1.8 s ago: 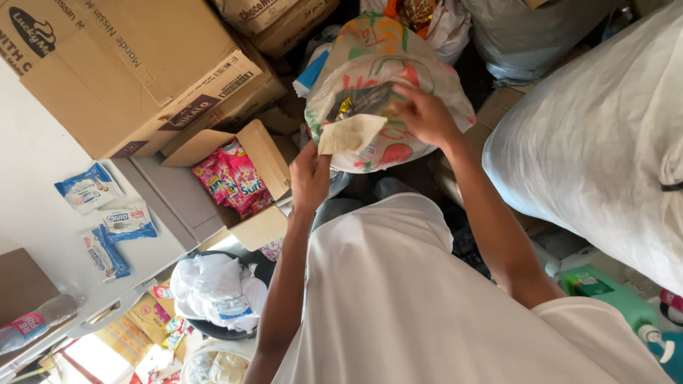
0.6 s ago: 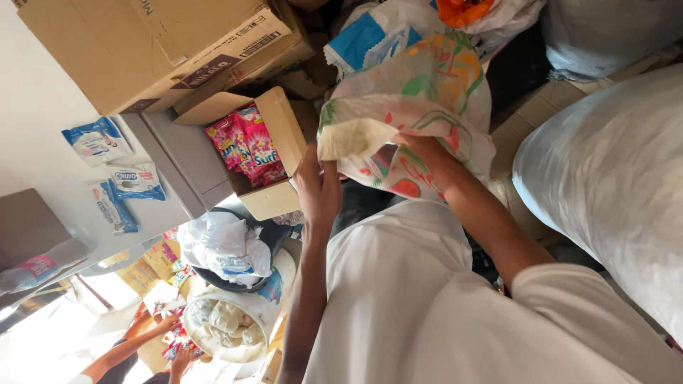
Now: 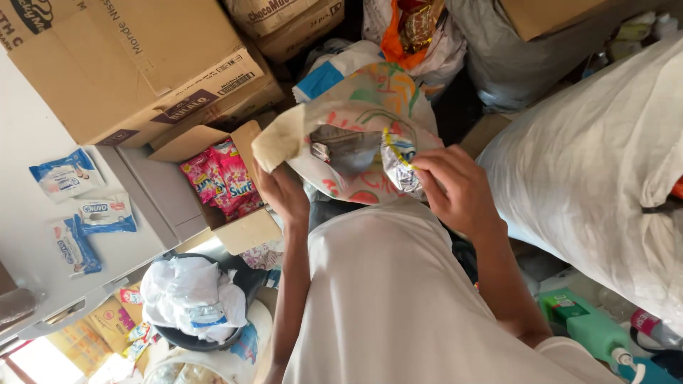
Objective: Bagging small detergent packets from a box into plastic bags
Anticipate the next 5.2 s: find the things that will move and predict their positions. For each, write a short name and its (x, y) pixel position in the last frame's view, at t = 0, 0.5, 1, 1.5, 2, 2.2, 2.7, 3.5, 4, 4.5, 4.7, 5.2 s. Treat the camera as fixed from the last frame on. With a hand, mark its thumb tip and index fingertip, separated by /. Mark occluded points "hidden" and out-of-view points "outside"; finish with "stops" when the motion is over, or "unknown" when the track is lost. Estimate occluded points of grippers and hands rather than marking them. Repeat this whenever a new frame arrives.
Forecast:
printed plastic rice bag: (368, 128) (385, 132) stops
cream wiping cloth: (277, 139) (268, 163) (224, 182) (341, 174) (396, 182) (422, 201) (494, 220) (439, 232) (397, 219) (357, 199) (333, 195) (253, 246)
yellow Surf detergent packet: (398, 162) (283, 173) (300, 190) (315, 225) (362, 162) (379, 137) (409, 136) (415, 157) (357, 201) (309, 220) (303, 211) (248, 200)
left hand: (276, 159)/(267, 134) (275, 173)/(284, 175) (250, 175)/(233, 173) (291, 164)/(334, 186) (323, 139)/(366, 130) (377, 113)/(400, 116) (403, 141)/(416, 142) (355, 161)/(397, 191) (299, 207)/(365, 179) (259, 276)/(285, 204) (217, 217)/(238, 169) (202, 221)/(215, 176)
right hand: (418, 169)/(407, 165) (309, 178)/(299, 179) (326, 200)/(324, 199) (323, 178)/(316, 169) (386, 183)/(382, 154) (396, 235)/(411, 182) (466, 280)/(487, 196) (411, 291)/(441, 207) (343, 298)/(380, 203) (332, 209)/(338, 190) (310, 200)/(316, 184) (274, 261)/(248, 222)

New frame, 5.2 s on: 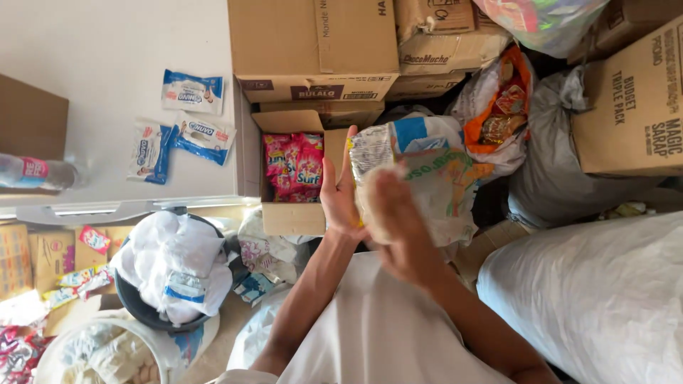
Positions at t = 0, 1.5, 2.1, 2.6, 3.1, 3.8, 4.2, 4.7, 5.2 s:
printed plastic rice bag: (438, 192) (438, 192) (438, 192) (438, 192) (438, 192) (441, 180) (481, 172) (505, 145) (485, 137)
cream wiping cloth: (374, 203) (356, 165) (342, 193) (428, 222) (487, 273) (471, 213) hidden hidden hidden
yellow Surf detergent packet: (370, 165) (349, 176) (350, 156) (297, 197) (246, 125) (293, 142) stops
left hand: (324, 160)/(355, 130) (315, 180)/(339, 156) (309, 177)/(340, 151) (265, 183)/(286, 171) (263, 138)/(237, 118) (435, 237)/(425, 222) (453, 164)/(438, 176) (473, 159)/(464, 167) (426, 137)/(417, 150)
right hand: (380, 226)/(387, 178) (337, 246)/(341, 170) (331, 241)/(330, 183) (435, 216)/(427, 216) (500, 269)/(492, 268) (459, 229)/(459, 232) (426, 191)/(427, 183) (433, 161)/(421, 174) (423, 184)/(417, 175)

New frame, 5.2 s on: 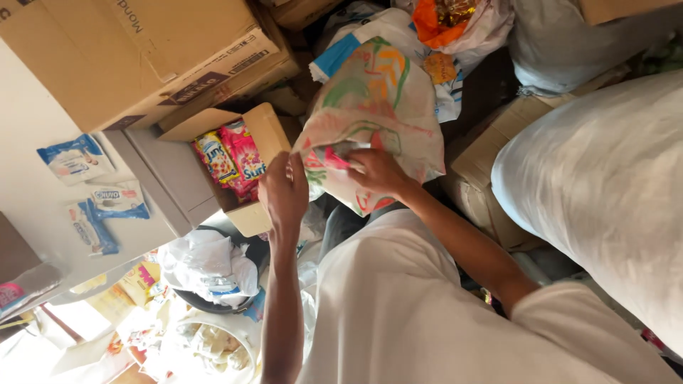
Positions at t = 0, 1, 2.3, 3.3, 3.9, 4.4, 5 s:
printed plastic rice bag: (374, 117) (523, 221) (584, 341) hidden hidden outside outside
cream wiping cloth: hidden (617, 362) outside (510, 283) (530, 255) (524, 203) (248, 270)
pink Surf detergent packet: (331, 158) (615, 319) (594, 358) (487, 253) (495, 232) (502, 179) (236, 213)
left hand: (299, 157)/(299, 171) (445, 207)/(454, 194) (425, 265)/(442, 232) unknown
right hand: (350, 173)/(344, 163) (627, 356)/(651, 362) (607, 381)/outside (506, 265)/(502, 266) (515, 242)/(526, 241) (514, 179)/(513, 182) (230, 255)/(227, 232)

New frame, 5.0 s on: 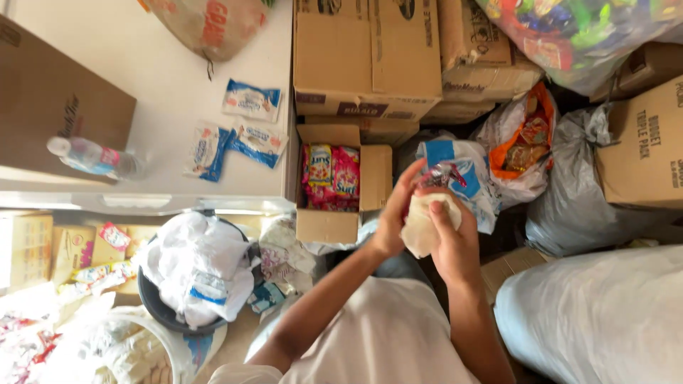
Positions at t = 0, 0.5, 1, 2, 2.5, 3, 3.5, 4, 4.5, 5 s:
cream wiping cloth: (427, 222) (398, 217) (394, 215) (357, 211) (370, 232) (399, 207) (375, 190) (357, 199) (346, 216) (364, 244)
pink Surf detergent packet: (440, 177) (394, 185) (366, 232) (383, 230) (369, 195) (371, 197) (368, 205) (373, 228) (389, 257) (381, 256)
left hand: (402, 189)/(422, 163) (388, 201)/(402, 193) (365, 228)/(380, 204) (337, 237)/(357, 198) (350, 217)/(351, 184) (332, 216)/(337, 185) (350, 217)/(355, 199) (365, 237)/(367, 219) (366, 245)/(381, 253) (348, 239)/(373, 235)
right hand: (432, 200)/(422, 188) (398, 233)/(384, 214) (393, 243)/(387, 205) (356, 287)/(340, 213) (376, 272)/(351, 218) (390, 213)/(383, 198) (382, 219)/(373, 179) (365, 261)/(350, 202) (352, 250)/(341, 211) (361, 285)/(357, 246)

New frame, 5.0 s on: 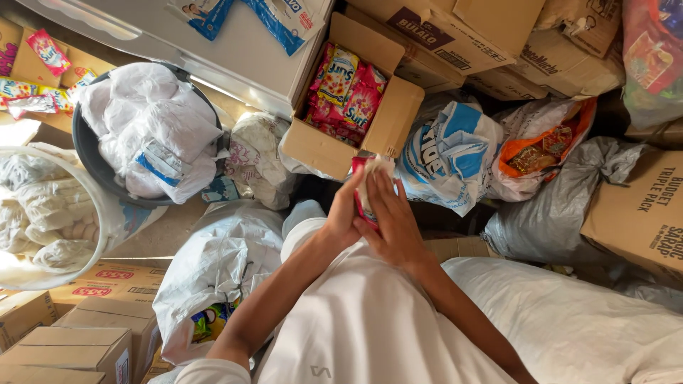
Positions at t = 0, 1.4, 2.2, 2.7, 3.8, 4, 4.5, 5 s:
cream wiping cloth: (374, 179) (442, 203) (395, 101) (355, 162) (63, 139) (168, 148) (370, 166) (367, 138)
yellow Surf detergent packet: (337, 75) (337, 75) (337, 75) (329, 127) (68, 127) stops
pink Surf detergent packet: (363, 190) (369, 90) (376, 98) (346, 81) stops
small cardboard box of detergent packets: (348, 98) (348, 98) (348, 98) (348, 98) (348, 98) (348, 98) (348, 98) (338, 81)
left hand: (353, 163)/(379, 171) (378, 93)/(362, 86) (345, 103)/(337, 106) (325, 118)/(326, 125) (232, 257)/(245, 259) (235, 248)/(247, 253) (282, 168)/(282, 180) (306, 133)/(311, 142)
right hand: (352, 221)/(365, 178) (444, 199)/(437, 205) (383, 102)/(381, 100) (350, 123)/(336, 144) (67, 147)/(85, 149) (248, 210)/(260, 208) (365, 169)/(372, 170) (365, 93)/(369, 84)

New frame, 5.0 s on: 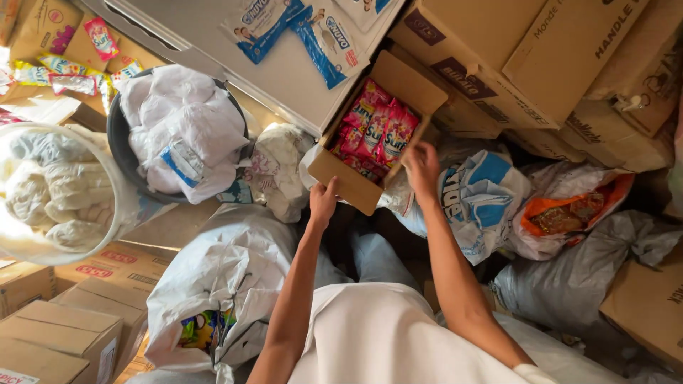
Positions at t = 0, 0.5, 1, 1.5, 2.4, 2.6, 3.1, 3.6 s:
cream wiping cloth: (393, 186) (396, 155) (433, 100) (415, 141) (413, 194) (416, 248) (343, 267) (268, 323)
small cardboard box of detergent packets: (376, 130) (378, 121) (377, 118) (380, 131) (374, 149) (371, 175) stops
left hand: (337, 177)/(340, 185) (373, 157)/(365, 177) (359, 141)/(326, 142) (338, 129)/(335, 133) (360, 189)/(360, 169) (366, 226)/(359, 211) (339, 271)/(327, 259) (265, 325)/(263, 319)
right hand: (404, 153)/(409, 145) (402, 134)/(394, 137) (426, 90)/(433, 78) (399, 147)/(409, 134) (403, 199)/(412, 182) (411, 235)/(408, 236) (340, 257)/(335, 250) (267, 247)/(265, 247)

